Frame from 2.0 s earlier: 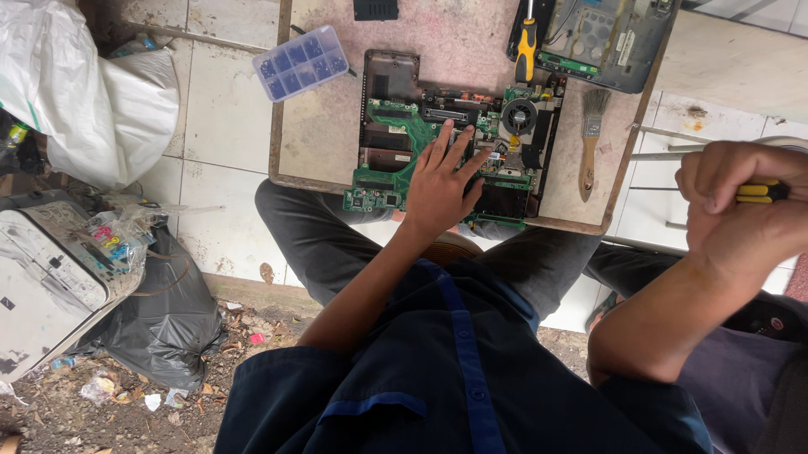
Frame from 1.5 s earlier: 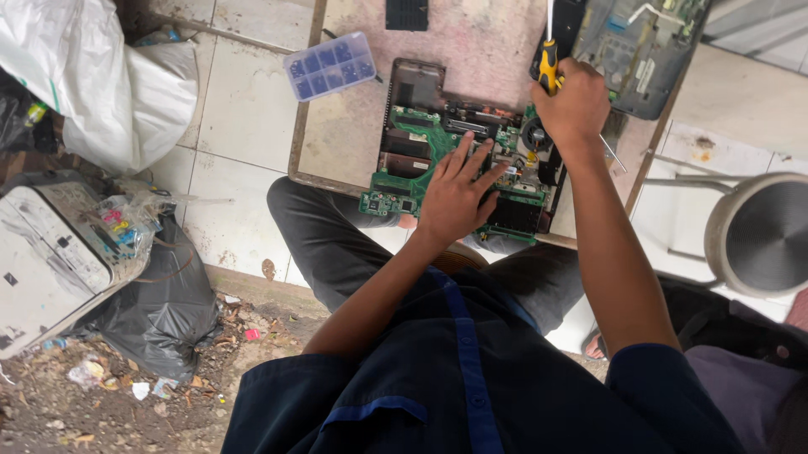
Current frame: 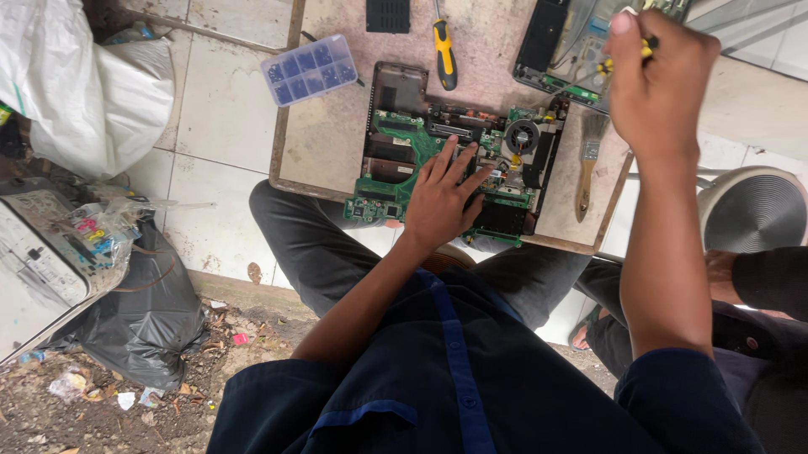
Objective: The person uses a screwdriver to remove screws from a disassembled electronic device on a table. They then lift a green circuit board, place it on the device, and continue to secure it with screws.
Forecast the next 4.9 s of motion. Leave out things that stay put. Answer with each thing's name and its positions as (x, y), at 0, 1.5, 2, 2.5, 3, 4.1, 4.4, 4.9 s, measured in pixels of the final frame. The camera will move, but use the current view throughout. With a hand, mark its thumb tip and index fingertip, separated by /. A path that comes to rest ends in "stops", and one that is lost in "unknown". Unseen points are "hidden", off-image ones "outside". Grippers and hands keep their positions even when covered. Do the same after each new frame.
thin screwdriver with yellow and black striped handle: (610, 64) (600, 123) (597, 128) (586, 136) (588, 138) (601, 151) (595, 148) (593, 144)
right hand: (620, 17)/(606, 59) (602, 90)/(624, 125) (602, 95)/(627, 132) (589, 107)/(605, 137) (596, 110)/(613, 142) (610, 125)/(626, 158) (605, 123)/(622, 158) (599, 117)/(619, 151)

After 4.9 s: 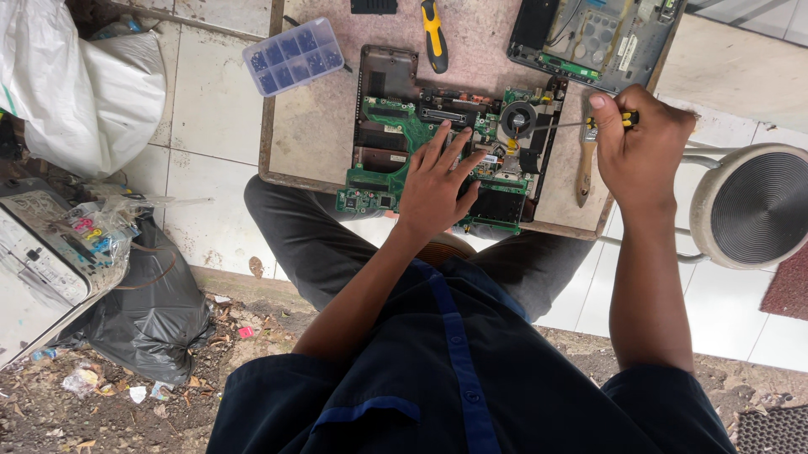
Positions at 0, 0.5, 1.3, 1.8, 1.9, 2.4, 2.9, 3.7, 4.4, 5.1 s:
thin screwdriver with yellow and black striped handle: (591, 122) (608, 127) (576, 164) (564, 181) (555, 176) (547, 155) (546, 146) (566, 93) (529, 107) (534, 101)
left hand: (478, 179)/(485, 153) (477, 179)/(479, 145) (472, 172)/(472, 138) (471, 146)/(470, 119) (472, 155)/(473, 133) (478, 161)/(472, 131) (478, 160)/(473, 134) (472, 154)/(473, 133) (497, 127)/(512, 98) (521, 130)/(496, 128)
right hand: (597, 93)/(619, 128) (609, 102)/(624, 117) (581, 142)/(597, 156) (571, 168)/(579, 177) (564, 164)/(574, 170) (553, 143)/(573, 145) (554, 131)/(573, 134) (569, 76)/(589, 82) (524, 103)/(523, 92) (523, 109)/(524, 91)

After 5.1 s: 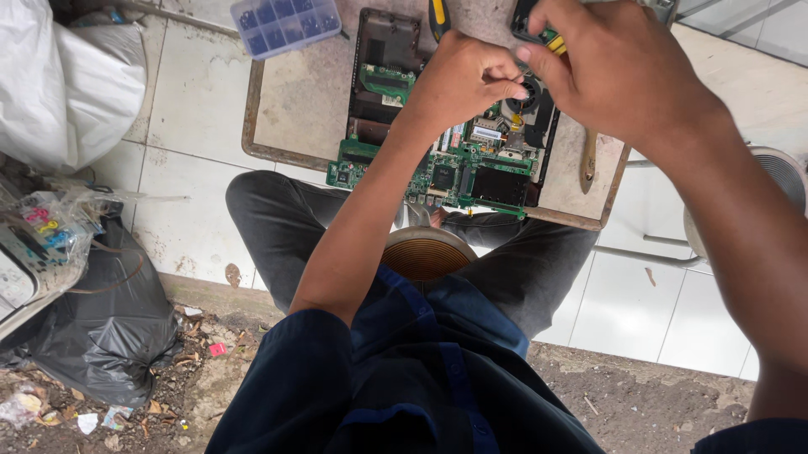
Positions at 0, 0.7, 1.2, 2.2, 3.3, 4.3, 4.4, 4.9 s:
left hand: (528, 92)/(501, 89) (529, 90)/(517, 83) (528, 86)/(532, 80) (535, 95)/(523, 86) (531, 94)/(497, 89) (522, 97)/(520, 86) (523, 96)/(520, 83) (523, 98)/(514, 84)
right hand: (536, 54)/(538, 32) (543, 45)/(539, 39) (554, 62)/(541, 45) (537, 42)/(547, 36) (509, 65)/(541, 52) (541, 49)/(549, 37) (544, 46)/(552, 38) (539, 41)/(555, 39)

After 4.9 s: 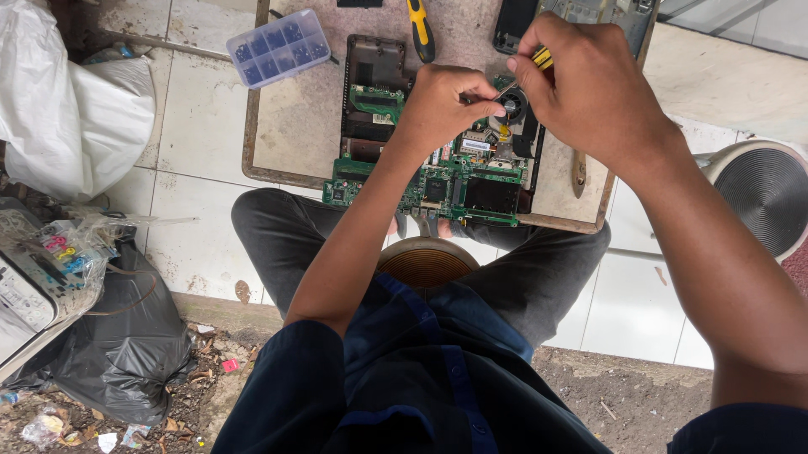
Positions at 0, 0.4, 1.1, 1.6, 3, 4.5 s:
thin screwdriver with yellow and black striped handle: (528, 71) (530, 75) (529, 79) (515, 83) (495, 79) (511, 64)
left hand: (505, 113)/(496, 101) (505, 111)/(496, 103) (496, 114)/(494, 106) (499, 107)/(471, 124) (478, 115)/(485, 96) (502, 99)/(498, 91)
right hand: (512, 62)/(526, 60) (513, 60)/(529, 61) (516, 67)/(515, 71) (504, 94)/(497, 64) (498, 37)/(492, 41) (527, 57)/(522, 23)

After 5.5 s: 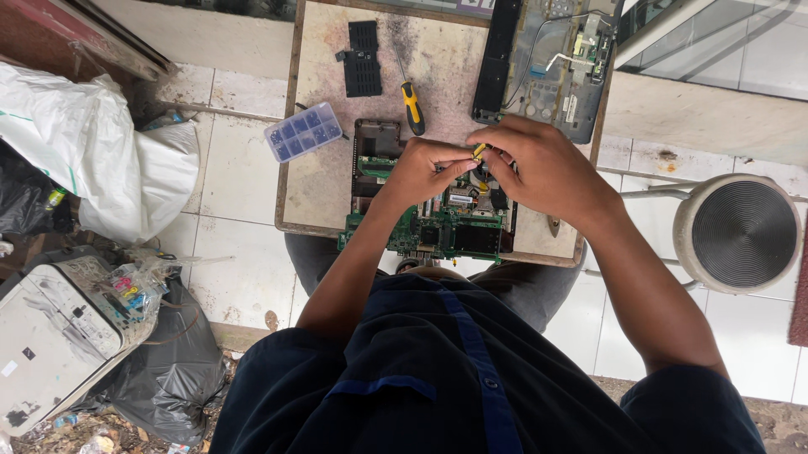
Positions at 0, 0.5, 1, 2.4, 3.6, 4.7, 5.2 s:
thin screwdriver with yellow and black striped handle: (477, 154) (476, 152) (473, 155) (495, 168) (530, 194) (517, 214) (516, 216)
left hand: (471, 161)/(480, 153) (482, 167)/(476, 157) (473, 166)/(472, 162) (453, 172)/(466, 161) (462, 219)/(470, 184) (450, 210)/(463, 203) (451, 214)/(470, 200)
right hand: (485, 151)/(473, 142) (474, 154)/(475, 148) (477, 162)/(462, 140) (483, 174)/(487, 169) (530, 179)/(525, 183) (535, 206)/(526, 206) (532, 209)/(526, 209)

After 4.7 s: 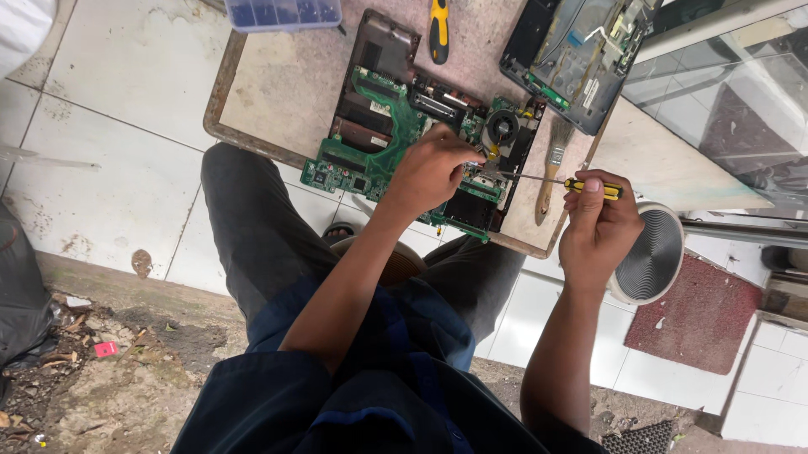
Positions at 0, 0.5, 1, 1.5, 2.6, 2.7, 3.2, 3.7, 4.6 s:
thin screwdriver with yellow and black striped handle: (567, 183) (563, 185) (565, 188) (563, 184) (545, 162) (538, 164) (548, 157) (551, 165) (538, 168)
left hand: (457, 164)/(478, 159) (455, 169)/(487, 157) (456, 171)/(488, 159) (456, 171)/(486, 161) (509, 169)/(531, 158) (498, 169)/(527, 157) (499, 166)/(527, 152) (515, 170)/(520, 162) (512, 171)/(514, 163)
right hand: (599, 177)/(578, 177) (593, 180)/(576, 179) (596, 182)/(577, 180) (593, 176)/(576, 179) (550, 167)/(559, 151) (559, 159)/(564, 156) (577, 157)/(567, 136) (571, 170)/(562, 128) (556, 173)/(541, 175)

